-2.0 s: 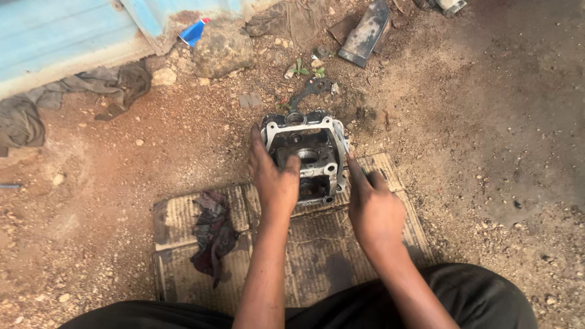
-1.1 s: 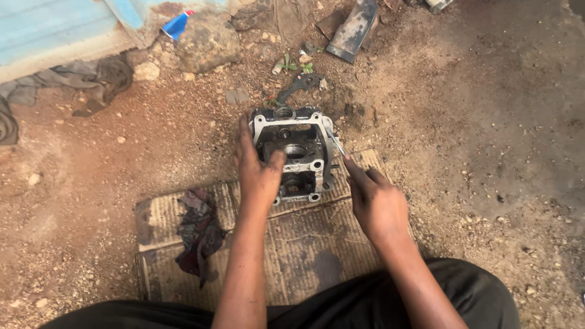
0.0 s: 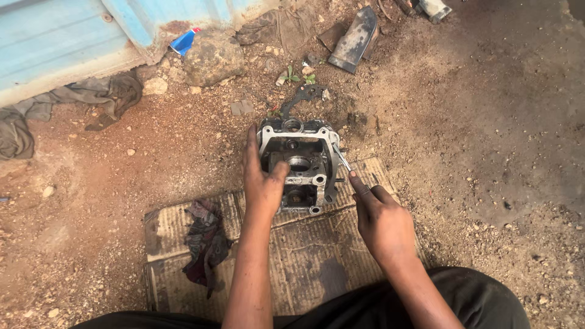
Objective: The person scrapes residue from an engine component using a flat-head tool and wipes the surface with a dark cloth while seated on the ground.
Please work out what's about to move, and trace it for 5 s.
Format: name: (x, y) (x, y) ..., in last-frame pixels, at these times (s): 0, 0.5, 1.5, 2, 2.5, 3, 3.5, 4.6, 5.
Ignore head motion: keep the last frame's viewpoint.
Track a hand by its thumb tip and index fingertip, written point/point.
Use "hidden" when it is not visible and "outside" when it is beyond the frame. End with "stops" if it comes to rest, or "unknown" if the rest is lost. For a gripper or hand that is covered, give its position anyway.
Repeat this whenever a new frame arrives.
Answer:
metal engine cylinder head: (298, 165) (296, 160) (289, 164) (294, 161) (296, 164) (301, 162) (295, 161) (310, 195) (296, 203)
green-handled flat-head screwdriver: (350, 171) (346, 158) (349, 167) (344, 153) (348, 165) (350, 166) (347, 157) (365, 151) (373, 146)
dark maroon rag: (207, 245) (207, 245) (207, 245) (207, 245) (207, 245) (207, 245) (207, 245) (207, 245) (202, 213)
left hand: (283, 164)/(249, 122) (286, 158)/(249, 123) (292, 157)/(249, 120) (292, 158)/(249, 123) (288, 158)/(249, 123) (288, 157)/(250, 122) (292, 160)/(251, 126) (275, 160)/(264, 158) (222, 220)/(187, 207)
right hand: (355, 192)/(349, 167) (357, 191)/(350, 165) (357, 190)/(351, 164) (356, 188)/(349, 161) (358, 190)/(348, 162) (358, 187)/(351, 159) (360, 192)/(351, 161) (368, 180)/(370, 152) (372, 174)/(378, 148)

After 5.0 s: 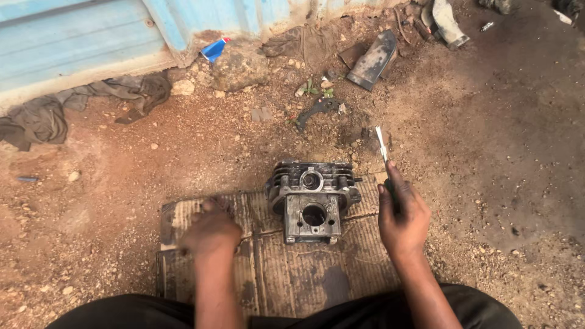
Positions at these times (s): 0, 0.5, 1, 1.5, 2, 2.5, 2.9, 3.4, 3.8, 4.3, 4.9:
metal engine cylinder head: (313, 201) (313, 201) (313, 201) (313, 201) (313, 201) (313, 201) (319, 197) (314, 193) (318, 199) (324, 193) (334, 190)
green-handled flat-head screwdriver: (386, 160) (330, 190) (332, 190) (330, 197) (380, 169) (411, 169) (398, 174) (372, 187) (369, 182) (353, 200) (407, 184)
dark maroon rag: (218, 208) (273, 171) (290, 166) (313, 181) (235, 221) (229, 237) stops
left hand: (233, 218)/(202, 203) (262, 169)/(258, 151) (279, 170)/(282, 161) (310, 182)/(312, 178) (232, 214)/(221, 217) (315, 211)/(269, 147) (321, 173)/(288, 146) (298, 158)/(288, 153) (315, 164)/(297, 141) (323, 156)/(294, 131) (341, 141)/(321, 132)
right hand: (382, 187)/(391, 162) (346, 217)/(337, 193) (344, 211)/(335, 192) (349, 214)/(331, 198) (383, 193)/(384, 172) (405, 182)/(417, 161) (393, 184)/(402, 165) (372, 194)/(379, 182) (368, 188)/(375, 168) (356, 207)/(350, 205) (408, 200)/(411, 178)

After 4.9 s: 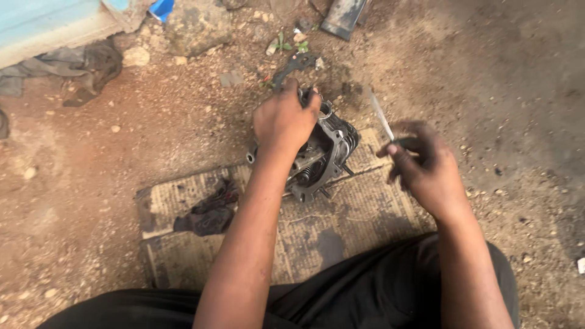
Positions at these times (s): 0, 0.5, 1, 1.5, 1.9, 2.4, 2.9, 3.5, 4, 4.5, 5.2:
metal engine cylinder head: (313, 149) (315, 153) (339, 156) (342, 149) (343, 147) (340, 147) (343, 150) (348, 150) (340, 150) (345, 147) (347, 146)
green-handled flat-head screwdriver: (390, 135) (400, 182) (401, 171) (374, 171) (369, 173) (367, 173) (360, 170) (372, 165) (367, 177) (368, 172) (367, 169)
left hand: (317, 95)/(295, 87) (368, 120)/(364, 119) (349, 151)/(340, 128) (354, 128)/(337, 105) (354, 125)/(339, 104) (358, 126)/(338, 107) (359, 128)/(337, 110) (364, 132)/(343, 111) stops
right hand: (392, 152)/(394, 129) (409, 189)/(405, 179) (412, 181)/(406, 170) (380, 184)/(375, 171) (374, 186)/(371, 175) (372, 184)/(369, 174) (364, 192)/(362, 185) (372, 181)/(373, 162) (367, 189)/(366, 173) (371, 187)/(369, 174) (369, 184)/(367, 168)

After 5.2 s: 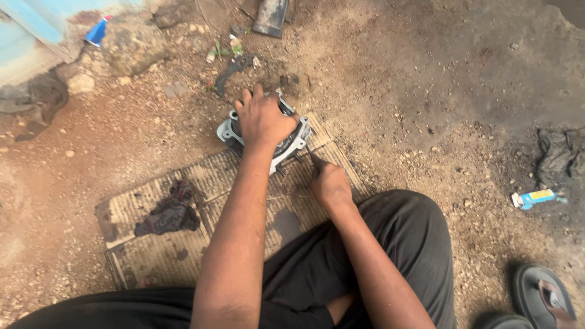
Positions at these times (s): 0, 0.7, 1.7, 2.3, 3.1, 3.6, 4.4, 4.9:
metal engine cylinder head: (266, 133) (266, 131) (241, 127) (246, 129) stops
green-handled flat-head screwdriver: (312, 155) (315, 156) (308, 168) (292, 178) (271, 185) (257, 195) (287, 186) (279, 180)
left hand: (298, 121)/(275, 105) (297, 121)/(281, 97) (230, 97)/(230, 84) (259, 108)/(231, 75) (260, 107)/(231, 76) (259, 104)/(223, 74) (257, 105)/(219, 83) (258, 104)/(221, 82)
right hand: (316, 169)/(313, 154) (321, 173)/(318, 159) (315, 179)/(312, 164) (300, 187)/(295, 174) (279, 214)/(274, 190) (272, 214)/(265, 198) (288, 195)/(290, 184) (289, 198)/(282, 178)

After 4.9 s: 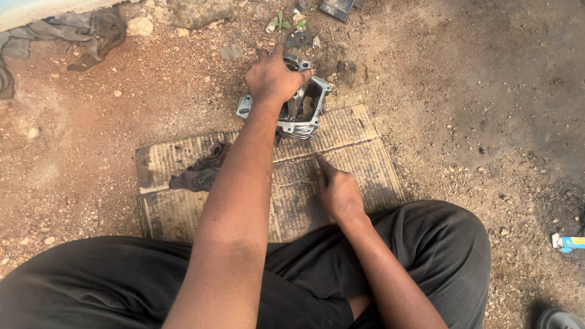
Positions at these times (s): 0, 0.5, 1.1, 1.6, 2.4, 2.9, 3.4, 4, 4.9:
green-handled flat-head screwdriver: (316, 154) (313, 156) (314, 159) (315, 161) (318, 172) (307, 172) (332, 183) (296, 168) (300, 172)
left hand: (312, 74)/(279, 46) (313, 75)/(281, 47) (311, 74)/(278, 47) (311, 75)/(279, 47) (311, 74)/(280, 48) (312, 75)/(280, 47) (312, 75)/(280, 46) (308, 75)/(278, 49) (295, 57)/(280, 51)
right hand: (323, 173)/(319, 154) (319, 174)/(317, 155) (322, 177)/(318, 158) (318, 168)/(315, 153) (320, 171)/(314, 158) (314, 173)/(313, 159) (343, 169)/(338, 170) (298, 175)/(298, 161) (304, 172)/(304, 159)

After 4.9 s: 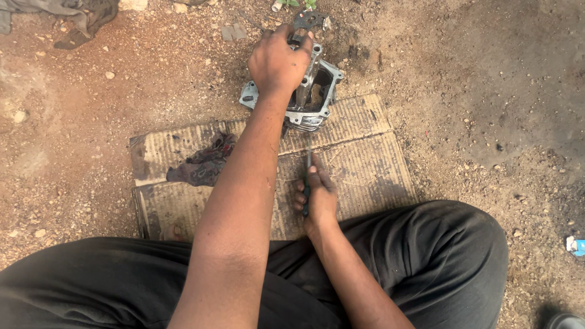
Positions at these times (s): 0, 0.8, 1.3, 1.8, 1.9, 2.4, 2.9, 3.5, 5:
green-handled flat-head screwdriver: (309, 166) (295, 155) (292, 161) (295, 161) (296, 162) (301, 149) (281, 171) (317, 157) (323, 136)
left hand: (306, 38)/(289, 31) (322, 60)/(295, 23) (317, 60)/(288, 25) (319, 57)/(289, 24) (319, 58)/(289, 24) (317, 60)/(287, 26) (317, 59)/(286, 22) (318, 56)/(286, 21) (322, 61)/(288, 23)
right hand: (313, 166)/(313, 152) (295, 167)/(295, 152) (295, 166)/(295, 149) (298, 166)/(297, 149) (300, 167)/(298, 150) (298, 159)/(300, 142) (275, 176)/(274, 161) (315, 174)/(317, 154) (334, 153)/(322, 134)

